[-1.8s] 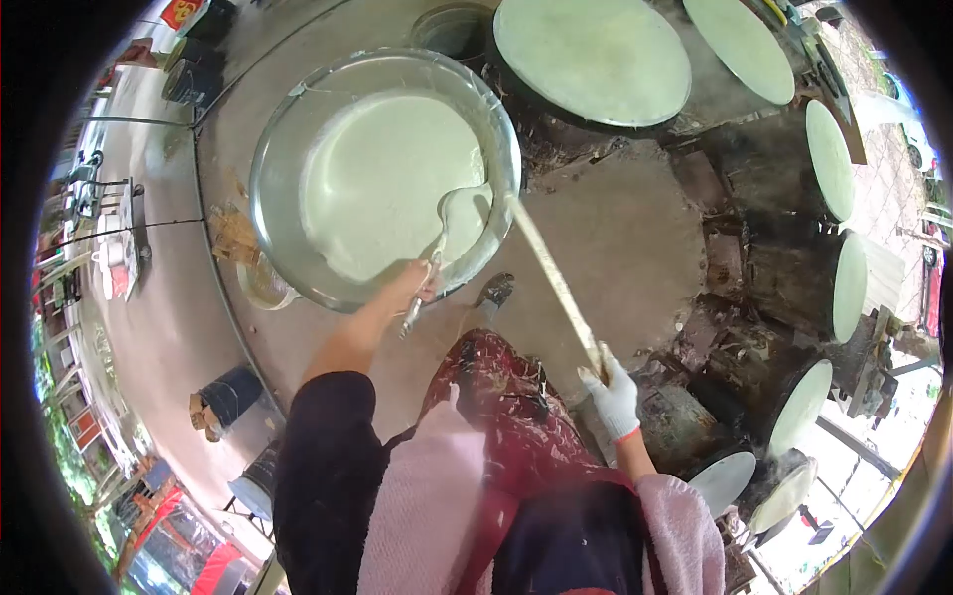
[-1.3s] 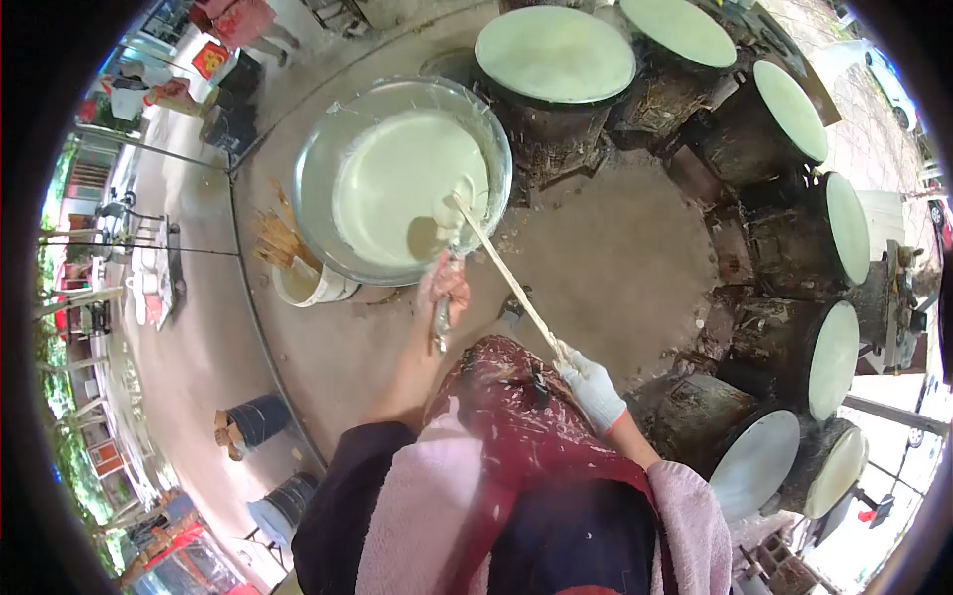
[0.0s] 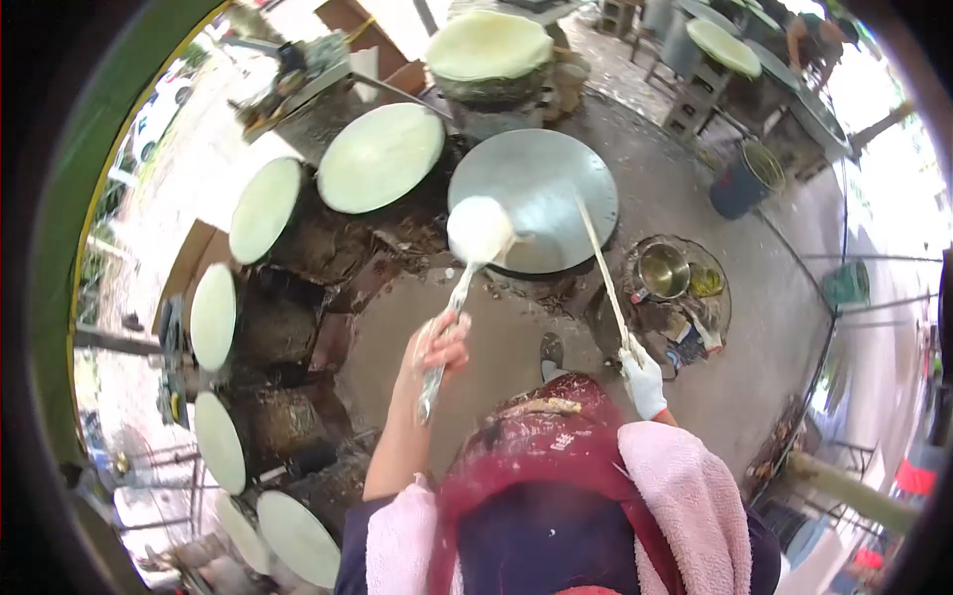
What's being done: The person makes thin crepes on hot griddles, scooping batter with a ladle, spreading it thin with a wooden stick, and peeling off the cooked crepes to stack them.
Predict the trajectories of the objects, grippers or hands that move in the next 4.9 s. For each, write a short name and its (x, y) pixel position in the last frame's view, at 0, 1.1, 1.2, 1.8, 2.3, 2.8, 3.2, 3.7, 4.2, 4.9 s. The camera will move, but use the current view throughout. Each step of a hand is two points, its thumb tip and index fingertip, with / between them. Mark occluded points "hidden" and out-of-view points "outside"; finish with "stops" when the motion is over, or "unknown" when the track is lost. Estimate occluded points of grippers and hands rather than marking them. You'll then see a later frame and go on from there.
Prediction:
metal ladle: (460, 293) (431, 155) (425, 159) (408, 182) (411, 210) (418, 202) (451, 187) (470, 246) (321, 264) (384, 280)
flat wooden spreading stick: (605, 274) (584, 190) (561, 177) (577, 178) (582, 174) (528, 170) (531, 171) (569, 218) (494, 241) (560, 244)
left hand: (446, 310)/(465, 323) (434, 181)/(436, 186) (429, 187)/(430, 190) (418, 202)/(425, 212) (422, 231)/(429, 236) (427, 222)/(427, 231) (441, 222)/(431, 220) (444, 280)/(441, 279) (329, 295)/(331, 298) (396, 309)/(401, 317)
right hand: (622, 351)/(625, 333) (580, 249)/(585, 246) (563, 235)/(562, 233) (597, 217)/(598, 213) (605, 197)/(601, 195) (594, 196)/(587, 196) (595, 196)/(588, 195) (564, 261)/(554, 266) (483, 266)/(480, 278) (556, 278)/(557, 294)

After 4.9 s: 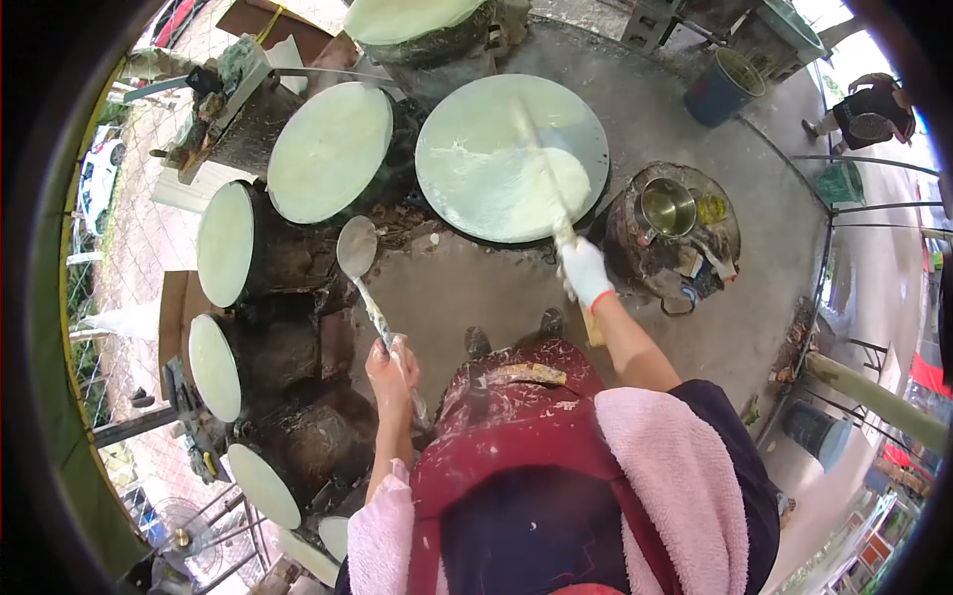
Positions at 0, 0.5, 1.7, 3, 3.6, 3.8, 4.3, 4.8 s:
metal ladle: (372, 309) (419, 292) (488, 152) (320, 283) (243, 485) (252, 517) (279, 554) (264, 529)
flat wooden spreading stick: (555, 208) (554, 201) (581, 168) (560, 199) (268, 369) (248, 415) (265, 470) (218, 392)
left hand: (396, 337)/(404, 344) (443, 319)/(448, 326) (501, 170)/(500, 178) (319, 315)/(332, 319) (248, 487)/(252, 484) (258, 520)/(260, 515) (282, 556)/(280, 547) (275, 545)/(273, 536)
right hand: (560, 249)/(564, 264) (602, 240)/(608, 243) (618, 246)/(610, 236) (588, 271)/(590, 252) (313, 375)/(300, 355) (273, 400)/(259, 387) (259, 433)/(251, 434) (236, 384)/(230, 369)

